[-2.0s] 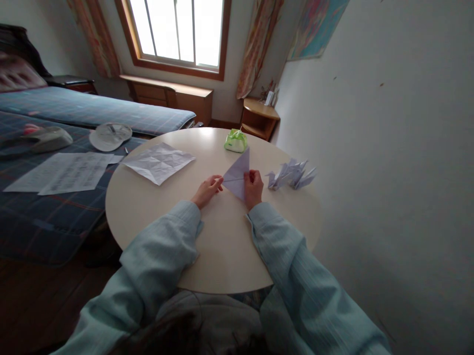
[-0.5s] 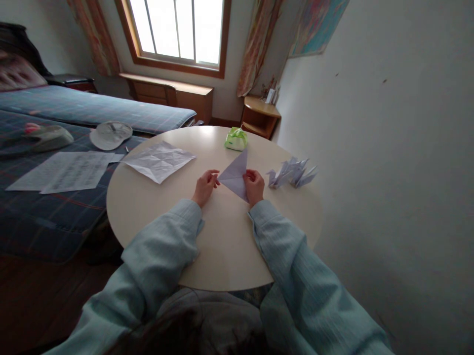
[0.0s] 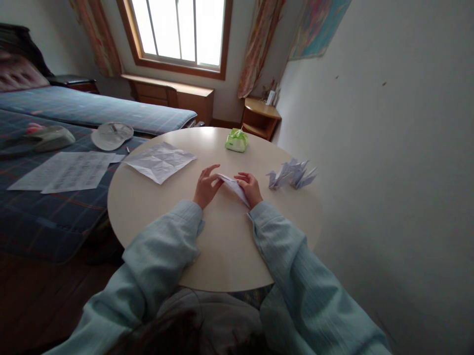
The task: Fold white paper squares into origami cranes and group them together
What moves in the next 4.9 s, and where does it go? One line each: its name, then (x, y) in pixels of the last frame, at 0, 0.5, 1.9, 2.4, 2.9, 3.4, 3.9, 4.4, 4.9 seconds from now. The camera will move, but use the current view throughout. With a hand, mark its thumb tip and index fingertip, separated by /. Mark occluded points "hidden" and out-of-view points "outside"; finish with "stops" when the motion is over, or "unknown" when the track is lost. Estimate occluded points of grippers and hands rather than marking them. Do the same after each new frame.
folded white origami paper: (234, 187) (220, 170) (230, 182) (229, 180) (228, 181) (236, 182) (228, 185) (228, 188) (233, 185)
left hand: (222, 179)/(224, 179) (208, 168)/(209, 172) unknown
right hand: (237, 181)/(238, 175) (235, 177)/(230, 178) (237, 175)/(234, 178) (234, 178)/(234, 178) (233, 180)/(233, 178) (230, 185)/(230, 172) (229, 188)/(225, 184) (231, 185)/(227, 188) (235, 181)/(231, 183)

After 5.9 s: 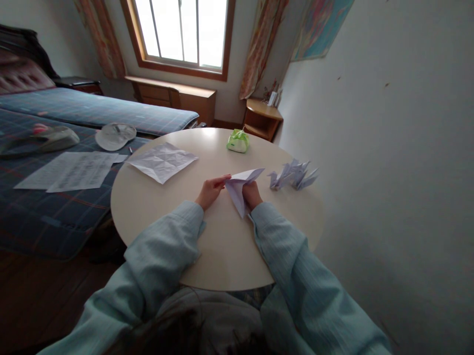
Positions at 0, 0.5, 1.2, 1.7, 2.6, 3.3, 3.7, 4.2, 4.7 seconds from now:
folded white origami paper: (238, 186) (239, 187) (240, 183) (235, 188) (227, 187) (225, 185) (226, 186) (228, 189) (230, 193)
left hand: (227, 183)/(232, 177) (228, 182)/(232, 178) (238, 195)/(237, 175) (224, 180)/(231, 177) (212, 173)/(221, 177) (206, 167)/(219, 171) (220, 180)/(216, 169) (224, 184)/(221, 171) (226, 183)/(225, 174)
right hand: (235, 182)/(233, 180) (235, 182)/(232, 180) (237, 182)/(236, 183) (239, 180)/(236, 180) (238, 181)/(233, 179) (235, 179)/(237, 176) (235, 181)/(241, 172) (235, 180)/(237, 175) (237, 178)/(238, 179)

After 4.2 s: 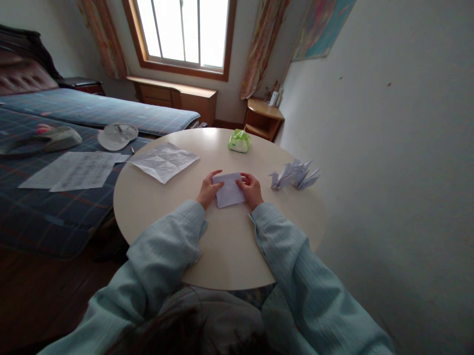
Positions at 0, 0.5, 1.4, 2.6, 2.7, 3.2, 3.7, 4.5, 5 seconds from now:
folded white origami paper: (230, 189) (231, 192) (229, 189) (232, 178) (232, 178) (230, 177) (225, 178) stops
left hand: (225, 184)/(222, 171) (227, 183)/(226, 174) (221, 177)/(221, 174) (221, 173)/(222, 174) (222, 174)/(224, 174) (225, 174)/(225, 178) (218, 170)/(222, 173) (221, 179)/(222, 178) (224, 181)/(224, 177)
right hand: (236, 180)/(238, 175) (239, 178)/(240, 178) (237, 179)/(237, 183) (245, 178)/(247, 174) (246, 178)/(247, 174) (241, 177)/(240, 176) (227, 187)/(231, 174) (225, 189)/(231, 172) (235, 177)/(230, 175)

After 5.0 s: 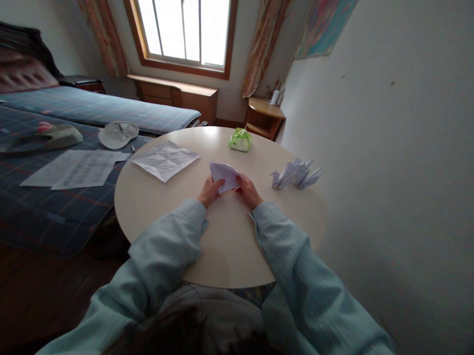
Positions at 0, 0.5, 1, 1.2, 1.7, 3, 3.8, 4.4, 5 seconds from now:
folded white origami paper: (225, 177) (236, 179) (231, 181) (232, 183) (234, 183) (234, 179) (233, 177) stops
left hand: (225, 180)/(224, 176) (224, 188)/(225, 170) (223, 188)/(222, 171) (222, 185)/(221, 174) (225, 186)/(229, 182) (235, 192)/(238, 190) (233, 192)/(235, 190) stops
right hand: (236, 176)/(231, 174) (241, 179)/(238, 178) (242, 182)/(243, 178) (245, 183)/(246, 178) (244, 184)/(245, 179) (246, 179)/(248, 173) (244, 175)/(249, 170) (238, 177)/(247, 170) (235, 179)/(246, 171)

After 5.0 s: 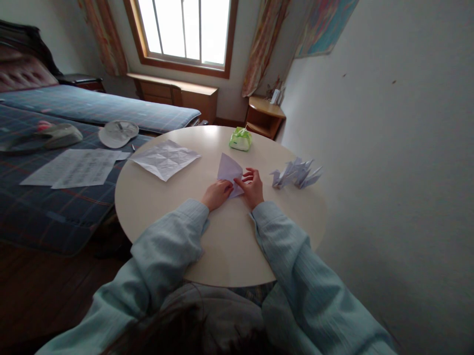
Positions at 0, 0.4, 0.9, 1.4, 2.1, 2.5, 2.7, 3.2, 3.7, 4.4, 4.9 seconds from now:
folded white origami paper: (231, 174) (232, 176) (232, 178) (232, 177) (230, 176) (230, 176) (229, 176) (229, 176) (229, 175) (225, 180) (224, 181)
right hand: (235, 178)/(246, 170) (235, 179)/(244, 171) (236, 181)/(242, 175) (237, 182)/(240, 175) (234, 185)/(237, 174) (234, 185)/(237, 174) (234, 185)/(237, 174) (234, 185)/(237, 174) (233, 184)/(237, 173) (230, 189)/(231, 175) (228, 190)/(230, 175)

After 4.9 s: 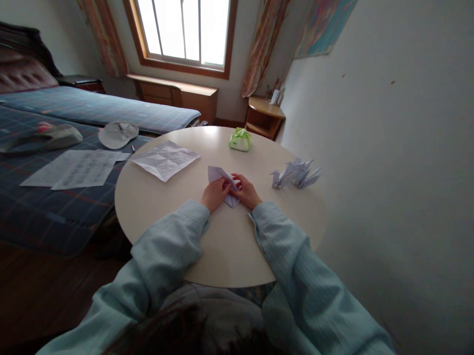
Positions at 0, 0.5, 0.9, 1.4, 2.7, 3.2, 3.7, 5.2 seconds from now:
folded white origami paper: (224, 181) (223, 184) (223, 184) (223, 185) (230, 189) stops
left hand: (230, 185)/(230, 185) (231, 183)/(226, 179) (230, 184)/(226, 179) (227, 184)/(225, 180) (220, 183)/(227, 183) (220, 183)/(228, 185) (220, 183)/(227, 184) (227, 191)/(235, 195)
right hand: (228, 190)/(230, 176) (228, 192)/(230, 176) (228, 192)/(230, 176) (227, 193)/(229, 176) (237, 185)/(234, 179) (237, 185)/(235, 179) (237, 186)/(234, 179) (237, 185)/(235, 185)

